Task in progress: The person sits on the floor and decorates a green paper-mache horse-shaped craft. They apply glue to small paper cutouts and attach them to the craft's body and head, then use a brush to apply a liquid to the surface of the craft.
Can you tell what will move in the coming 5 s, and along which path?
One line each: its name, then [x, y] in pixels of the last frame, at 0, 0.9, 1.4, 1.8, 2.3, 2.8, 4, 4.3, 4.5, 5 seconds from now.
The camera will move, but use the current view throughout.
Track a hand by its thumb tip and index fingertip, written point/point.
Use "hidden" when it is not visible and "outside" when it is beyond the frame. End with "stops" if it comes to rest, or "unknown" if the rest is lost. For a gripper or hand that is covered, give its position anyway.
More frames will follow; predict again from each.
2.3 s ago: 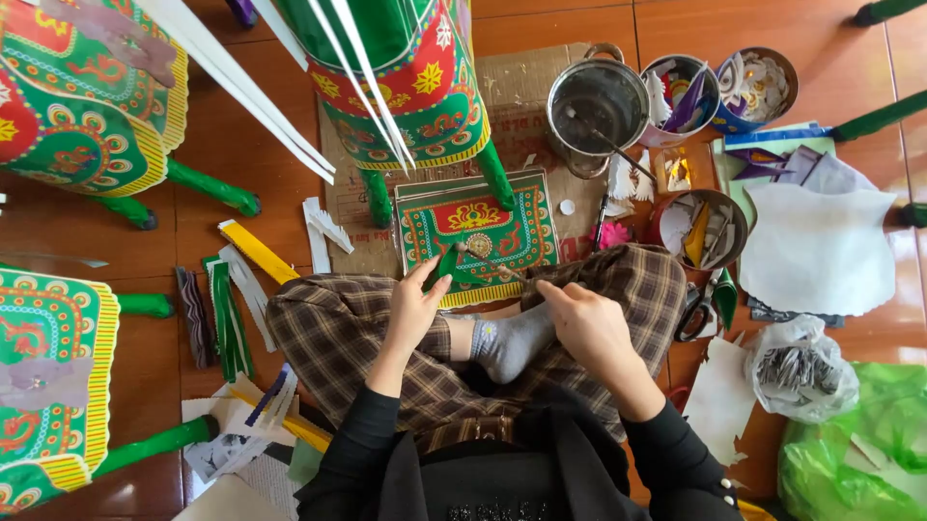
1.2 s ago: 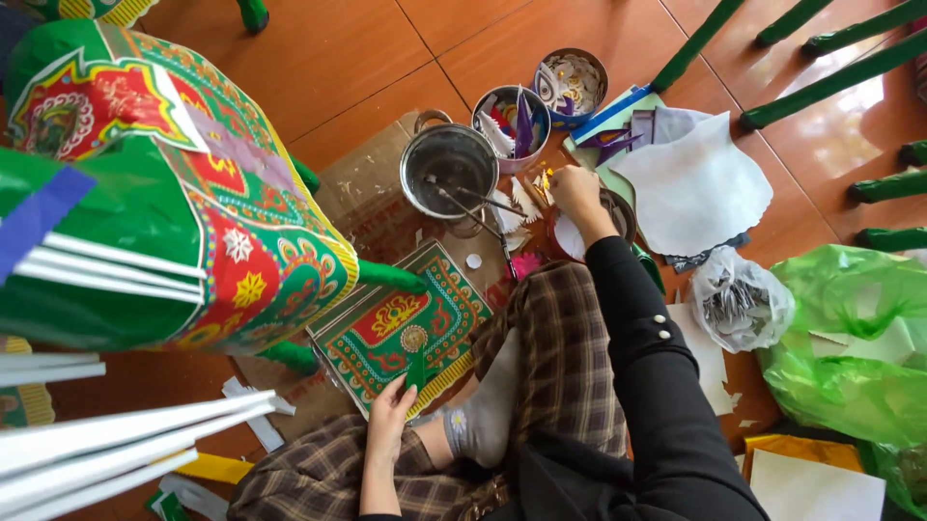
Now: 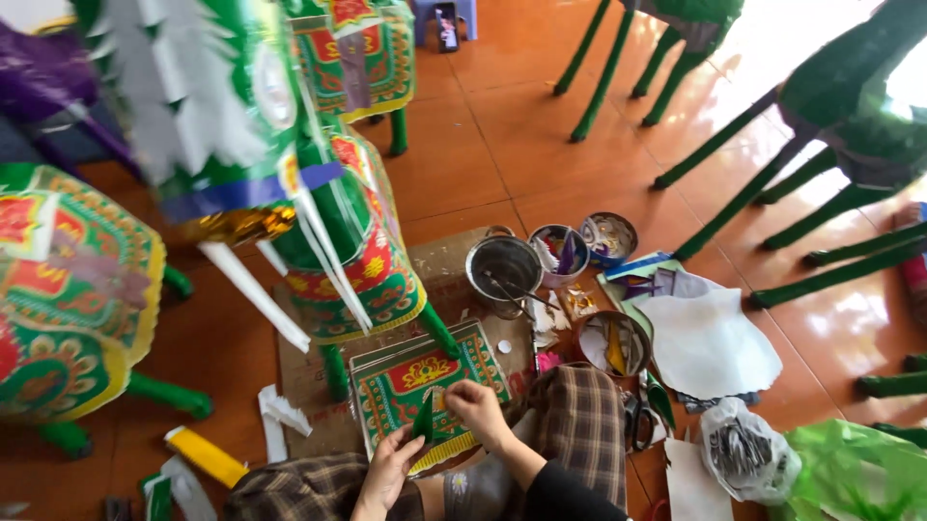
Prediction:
green paper horse ear: [423, 420] [411, 417] [423, 423] [424, 427] [428, 426] [422, 437] [360, 428] stops
gold foil cutout: [439, 399] [437, 411] hidden hidden hidden [429, 429] hidden hidden hidden hidden
left hand: [424, 436]/[426, 422] [414, 430]/[400, 425] [428, 426]/[425, 420] [422, 423]/[423, 422] [428, 429]/[428, 427] [422, 436]/[421, 435] [426, 437]/[428, 431] [429, 442]/[432, 434] [429, 441]/[435, 432] [417, 435]/[423, 425]
right hand: [447, 397]/[444, 400] [440, 409]/[441, 409] [428, 418]/[430, 414] [430, 420]/[441, 394] [432, 426]/[439, 387] [435, 414]/[444, 374] [434, 436]/[423, 409] [437, 435]/[431, 413] [434, 434]/[427, 411] [445, 415]/[438, 393]

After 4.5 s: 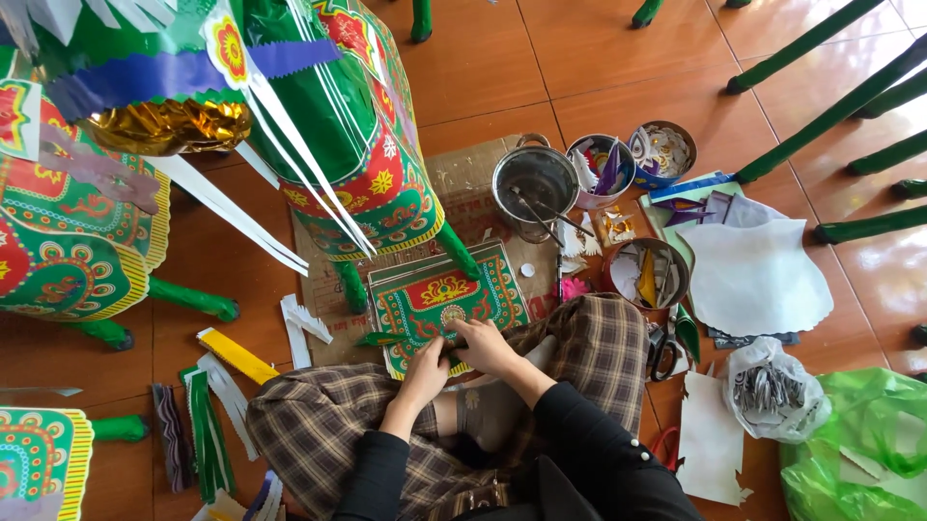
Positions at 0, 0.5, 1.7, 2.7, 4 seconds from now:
green paper horse ear: [452, 346] [449, 345] [423, 332] [425, 324] [443, 340]
thin glue brush stick: [539, 219] [539, 219] [512, 232] [471, 343] [524, 222]
left hand: [448, 360]/[454, 352] [435, 355]/[442, 345] [431, 348]/[431, 334] [427, 343]/[420, 329] [446, 354]/[434, 336]
right hand: [453, 354]/[447, 331] [465, 337]/[458, 314] [522, 260]/[518, 251] [515, 369]/[501, 355] [645, 227]/[630, 223]

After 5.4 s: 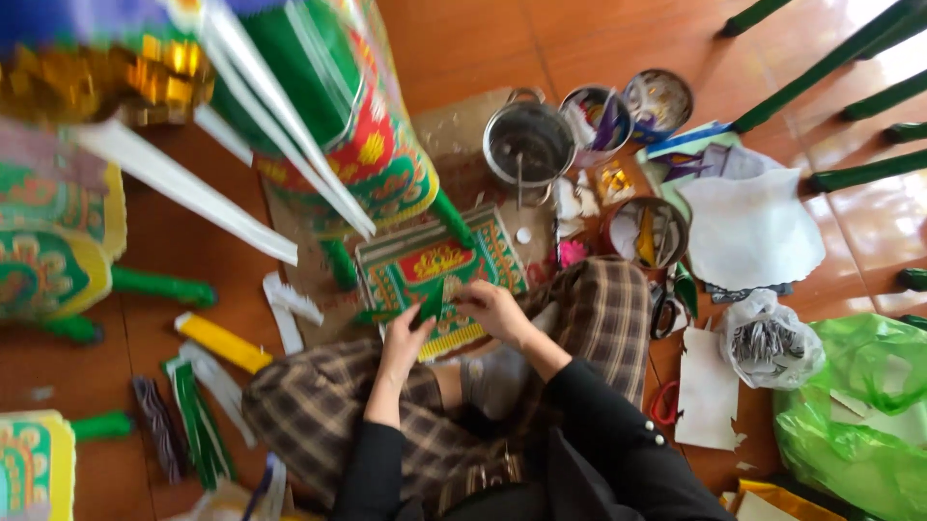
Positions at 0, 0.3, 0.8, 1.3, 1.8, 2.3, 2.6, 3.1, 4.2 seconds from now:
green paper horse ear: [430, 305] [435, 314] [444, 323] [437, 309] [443, 312] [444, 311] [443, 313] [443, 315] [374, 279]
left hand: [435, 318]/[427, 303] [440, 323]/[433, 306] [448, 329]/[445, 316] [432, 315]/[433, 314] [441, 316]/[443, 316] [441, 317]/[442, 316] [441, 319]/[440, 315] [442, 320]/[442, 316] [370, 307]/[369, 313]
right hand: [454, 306]/[455, 299] [456, 320]/[456, 316] [456, 324]/[464, 319] [449, 316]/[459, 280] [448, 308]/[457, 264] [451, 309]/[460, 268] [455, 308]/[464, 267] [460, 299]/[470, 260] [460, 296]/[466, 258]

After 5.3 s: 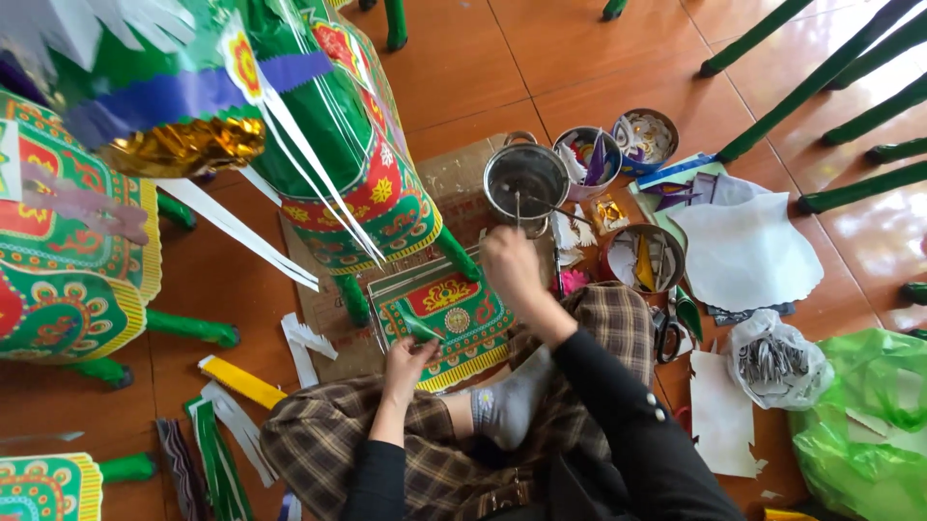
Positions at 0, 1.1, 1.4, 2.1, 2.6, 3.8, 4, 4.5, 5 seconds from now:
green paper horse ear: [417, 334] [420, 334] [409, 330] [381, 330] [386, 319] [400, 319] [391, 318] [427, 326] [438, 324]
green paper horse ear: [424, 331] [430, 334] [421, 329] [398, 325] [401, 315] [411, 322] [403, 319] [434, 324] [446, 322]
thin glue brush stick: [517, 217] [506, 237] [502, 236] [466, 341] [426, 341] [449, 336] [532, 277] [536, 249] [540, 218]
left hand: [440, 339]/[437, 338] [443, 345]/[439, 346] [437, 338]/[435, 341] [404, 329]/[412, 337] [402, 329]/[414, 327] [402, 333]/[409, 330] [397, 333]/[405, 330] [447, 342]/[448, 348] [453, 353]/[454, 347]
right hand: [486, 252]/[486, 249] [516, 268]/[516, 246] [521, 261]/[514, 250] [509, 350]/[499, 338] [497, 354]/[485, 347] [501, 348]/[498, 344] [532, 305]/[531, 303] [511, 233]/[505, 235] [451, 347]/[456, 348]

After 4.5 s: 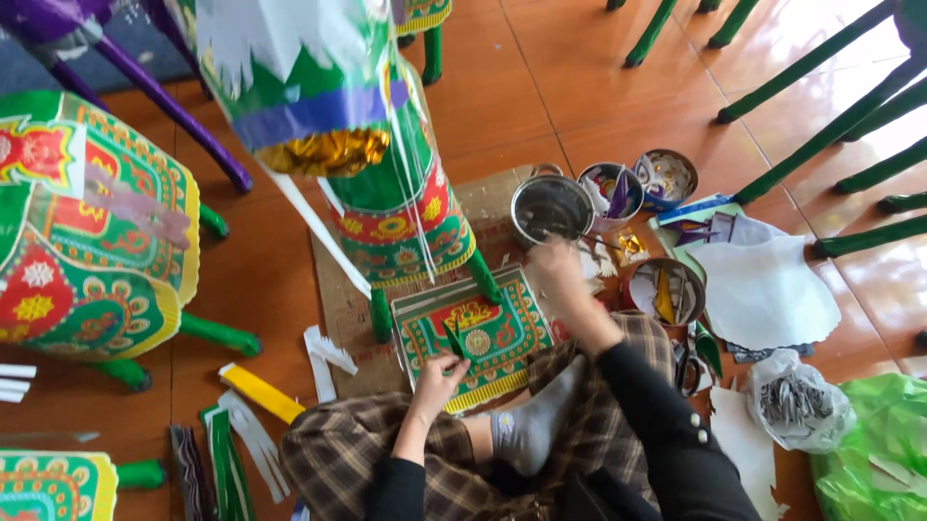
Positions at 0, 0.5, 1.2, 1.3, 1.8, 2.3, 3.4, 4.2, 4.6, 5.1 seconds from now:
green paper horse ear: [453, 343] [464, 342] [424, 344] [406, 343] [143, 249] outside outside outside outside outside
green paper horse ear: [458, 343] [470, 341] [497, 322] [503, 312] [550, 120] outside outside outside outside outside
thin glue brush stick: [571, 269] [574, 242] stops
gold foil cutout: hidden [469, 337] [501, 254] [508, 237] [557, 111] outside outside outside outside outside
left hand: [470, 361]/[470, 368] [475, 372]/[476, 368] [427, 358]/[413, 327] [410, 354]/[396, 324] [150, 263]/[69, 213] unknown
right hand: [539, 257]/[533, 259] [474, 366]/[480, 368] [488, 342]/[495, 341] [493, 336]/[499, 336] [529, 167]/[539, 172] outside outside outside outside outside

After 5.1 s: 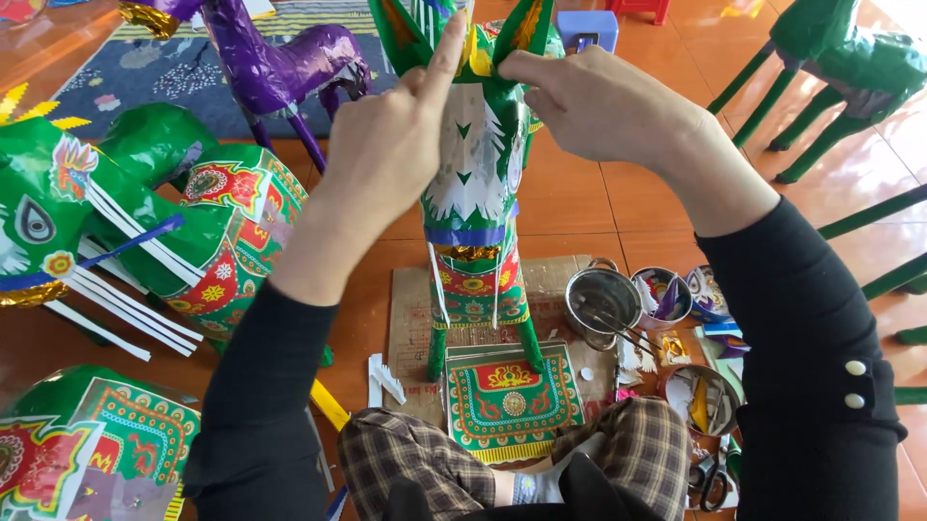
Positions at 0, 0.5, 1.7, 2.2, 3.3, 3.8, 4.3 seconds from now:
left hand: [419, 103]/[457, 17] [420, 91]/[454, 1] [498, 22]/[488, 41] [479, 34]/[477, 60] [474, 400]/[473, 388] [484, 393]/[484, 392] [490, 400]/[489, 396]
right hand: [532, 91]/[509, 83] [544, 100]/[516, 77] [560, 113]/[497, 69] [551, 117]/[508, 89] [519, 418]/[520, 416] [632, 376]/[636, 379] [643, 375]/[643, 378]

